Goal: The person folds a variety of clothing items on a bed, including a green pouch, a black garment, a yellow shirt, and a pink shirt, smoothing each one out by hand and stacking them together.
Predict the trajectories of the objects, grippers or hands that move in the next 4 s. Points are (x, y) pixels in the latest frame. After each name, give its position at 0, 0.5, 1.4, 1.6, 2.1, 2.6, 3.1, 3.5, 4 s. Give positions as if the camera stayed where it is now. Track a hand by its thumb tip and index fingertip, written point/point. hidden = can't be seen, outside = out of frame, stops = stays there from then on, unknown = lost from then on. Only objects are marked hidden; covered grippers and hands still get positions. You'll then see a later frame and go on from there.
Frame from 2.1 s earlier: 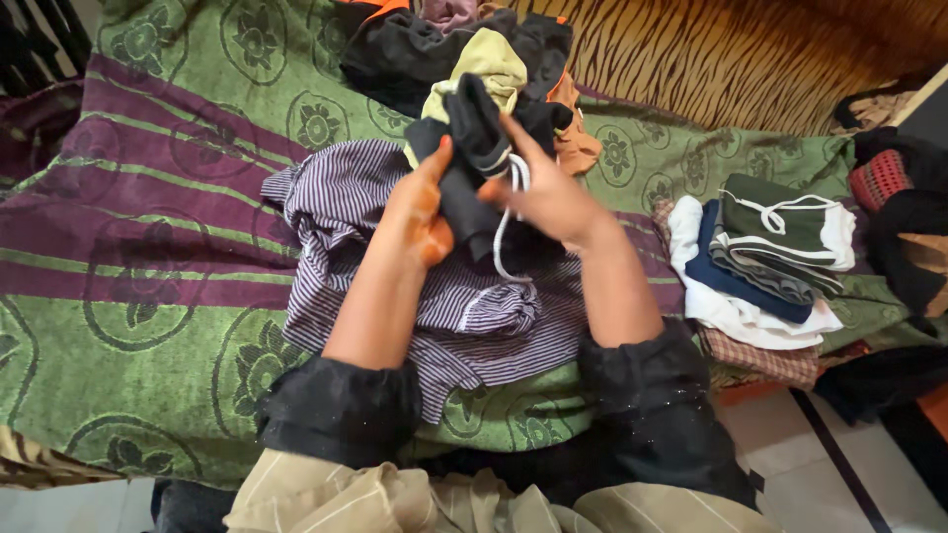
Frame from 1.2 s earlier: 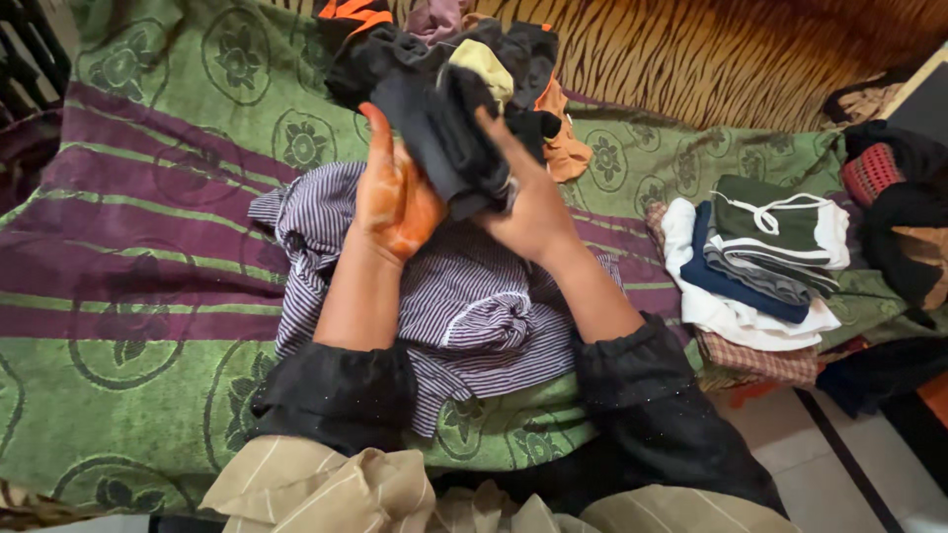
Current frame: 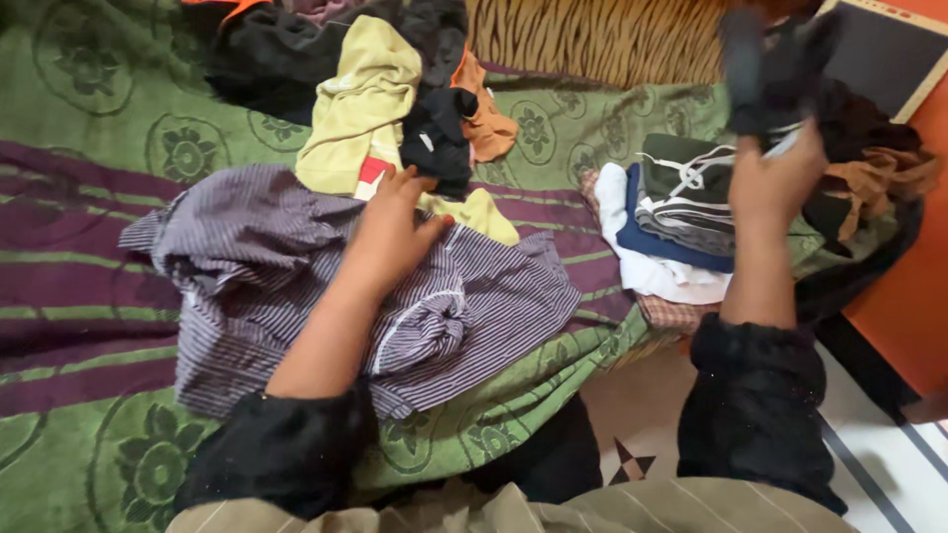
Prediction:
black shorts with white drawstring: (778, 74) (721, 154) (701, 207) (696, 210) (699, 196) stops
yellow Iron Man shirt: (363, 118) (363, 118) (363, 118) (363, 118) (363, 118) (363, 118) (316, 110) (356, 116) (363, 198)
left hand: (449, 218)/(433, 175) (692, 157)/(708, 182) (702, 224)/(683, 190) (689, 228)/(672, 193) (682, 214)/(650, 171) (373, 150)/(348, 140) (368, 197)/(348, 185) (382, 212)/(348, 191) (361, 159)/(347, 129)
right hand: (745, 136)/(779, 97) (726, 198)/(750, 164) (693, 199)/(689, 170) (691, 199)/(687, 170) (707, 149)/(720, 129) (391, 164)/(410, 158) (396, 126)/(408, 123) (453, 71)/(447, 73) (421, 157)/(424, 189)

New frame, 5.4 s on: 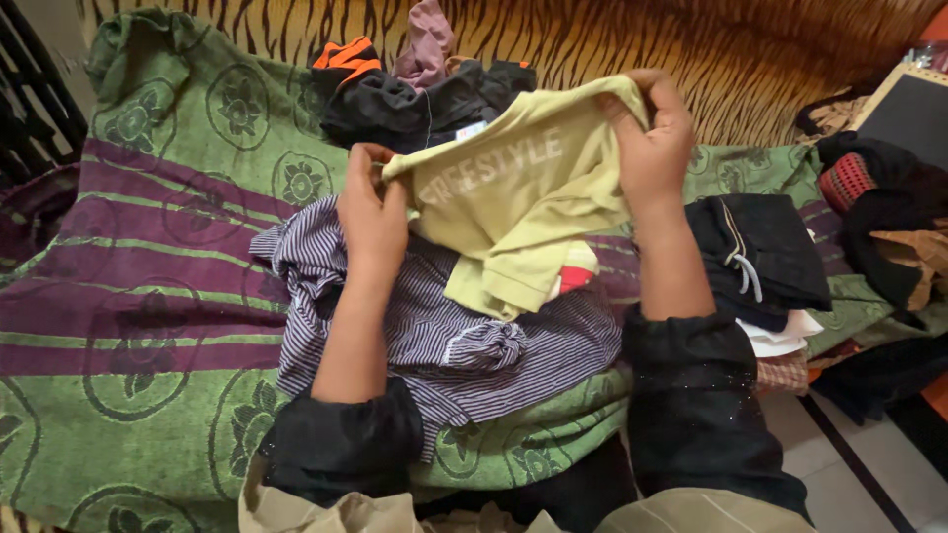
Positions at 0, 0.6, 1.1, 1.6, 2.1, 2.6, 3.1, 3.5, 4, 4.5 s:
yellow Iron Man shirt: (515, 192) (515, 244) (487, 207) (495, 203) (490, 213) (515, 251) (551, 199) (615, 164) (605, 149) (618, 142)
left hand: (401, 174)/(391, 156) (436, 175)/(433, 165) (438, 134)/(456, 159) (473, 184)/(480, 135) (482, 169)/(486, 135) (500, 198)/(527, 173) (534, 189)/(507, 145) (562, 182)/(558, 159) (594, 210)/(567, 179) (529, 149)/(503, 121)
right hand: (607, 94)/(617, 90) (596, 190)/(583, 174) (500, 154)/(500, 144) (519, 156)/(520, 140) (496, 191)/(491, 161) (526, 236)/(528, 125) (615, 113)/(605, 86) (763, 12)/outside (689, 58)/(688, 27) (832, 19)/outside

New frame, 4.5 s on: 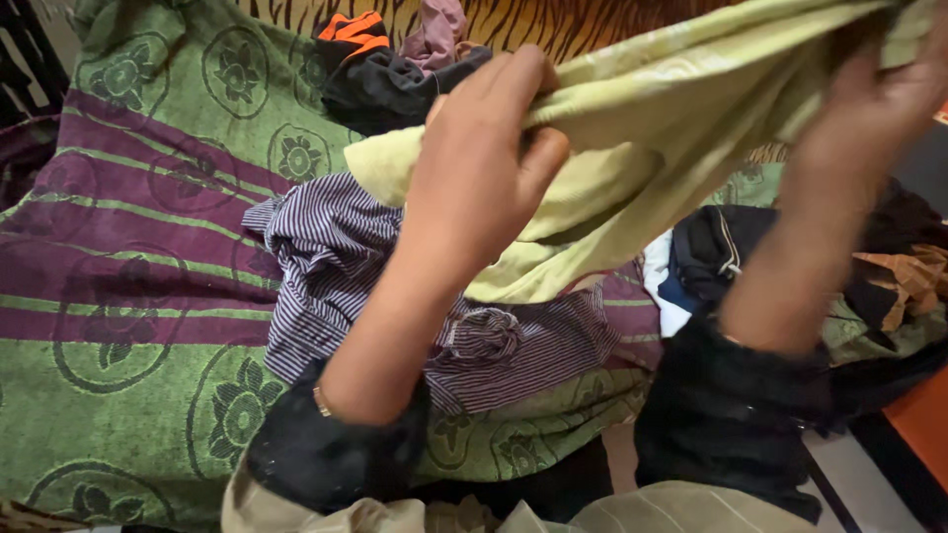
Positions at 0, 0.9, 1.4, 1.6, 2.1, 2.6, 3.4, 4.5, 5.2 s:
yellow Iron Man shirt: (637, 141) (647, 172) (652, 162) (646, 159) (652, 170) (598, 165) (687, 208) (510, 280) (542, 269)
left hand: (560, 136)/(536, 104) (553, 264)/(565, 252) (539, 295)/(533, 288) (632, 333)/(578, 302) (502, 257)/(503, 225) (443, 240)/(434, 226) (571, 292)/(572, 276) (363, 163)/(376, 153) (552, 357)/(569, 278)
right hand: (863, 37)/outside (757, 33)/(769, 5) (808, 10)/outside (791, 21)/outside (809, 21)/outside (730, 66)/(724, 51) (924, 77)/(900, 34) (609, 416)/(571, 401) (653, 340)/(657, 308)

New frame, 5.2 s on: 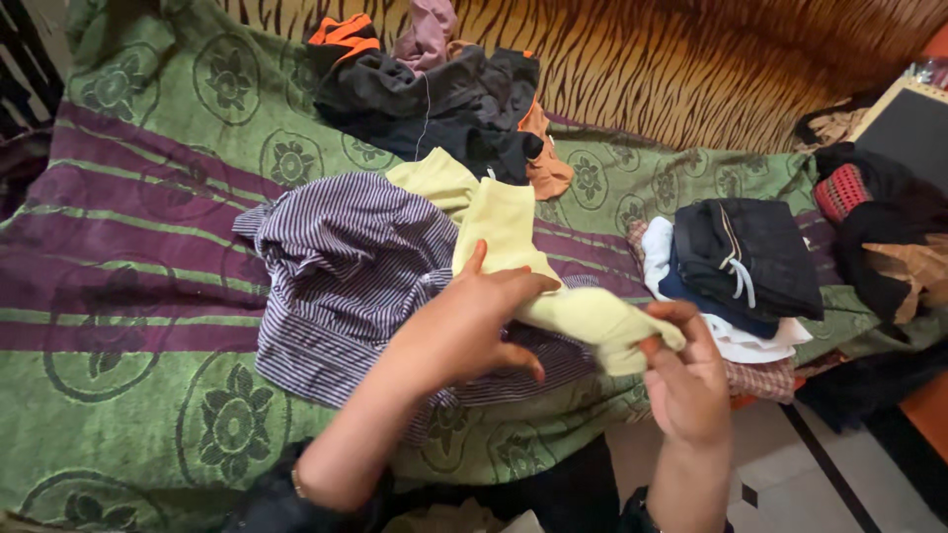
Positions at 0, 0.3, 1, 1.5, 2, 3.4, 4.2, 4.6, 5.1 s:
yellow Iron Man shirt: (533, 274) (540, 275) (635, 270) (628, 267) (718, 368) (766, 171) (852, 254) (727, 240) (581, 303)
left hand: (540, 365)/(557, 284) (520, 310)/(536, 268) (576, 322)/(580, 272) (584, 312)/(584, 279) (678, 446)/(691, 371) (678, 200)/(718, 164) (858, 283)/(906, 217) (644, 323)/(652, 234) (566, 371)/(574, 372)
right hand: (648, 345)/(652, 312) (650, 331)/(661, 287) (755, 226)/(794, 212) (732, 231)/(763, 218) (865, 318)/(888, 299) outside outside outside/(915, 79) (649, 87)/(688, 46)

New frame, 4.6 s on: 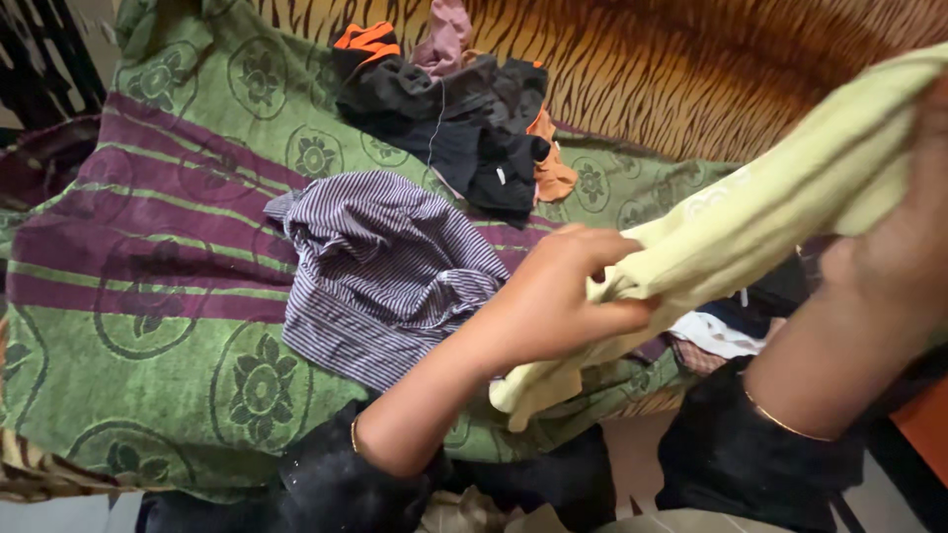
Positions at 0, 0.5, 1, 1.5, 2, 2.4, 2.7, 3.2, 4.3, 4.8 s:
yellow Iron Man shirt: (726, 237) (589, 297) (559, 318) (561, 279) (478, 264) (489, 244) (450, 273) (470, 255) (938, 240) (780, 249)
left hand: (648, 311)/(656, 229) (573, 359)/(580, 363) (544, 320)/(560, 270) (544, 282)/(572, 245) (448, 240)/(415, 219) (425, 244)/(459, 244) (451, 274)/(456, 253) (439, 254)/(488, 241) (894, 249)/(904, 237) (734, 229)/(778, 236)
right hand: (935, 128)/(896, 95) (656, 99)/(692, 62) (660, 329)/(551, 278) (573, 347)/(554, 279) (502, 273)/(486, 249) (532, 266)/(521, 215) (482, 281)/(532, 199) (499, 347)/(496, 258) outside/(914, 256) (761, 255)/(792, 233)

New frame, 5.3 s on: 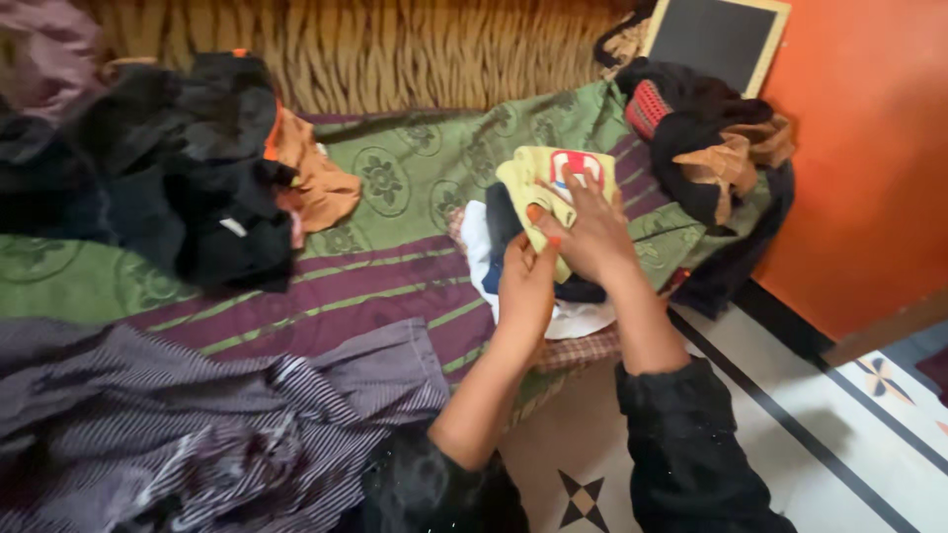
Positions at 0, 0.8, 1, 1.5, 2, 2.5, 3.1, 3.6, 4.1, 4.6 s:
yellow Iron Man shirt: (560, 195) (528, 214) stops
black pants with white tag: (237, 225) (237, 225) (228, 225) (199, 277) (235, 291) (226, 238) (215, 250) (232, 253) (333, 181) (370, 249)
left hand: (551, 240)/(540, 228) (145, 268)/(111, 254) (141, 310)/(119, 293) (171, 377)/outside (134, 379)/(41, 362) outside (13, 294)/outside (52, 315)/(23, 283) outside (259, 368)/(208, 281)
right hand: (533, 216)/(570, 167) (248, 322)/(254, 266) (223, 305)/(241, 275) (245, 339)/(239, 326) (283, 276)/(264, 266) (250, 243)/(290, 215) (161, 251)/(201, 224) (130, 271)/(173, 249) (292, 162)/(254, 109) (284, 105)/(226, 102)

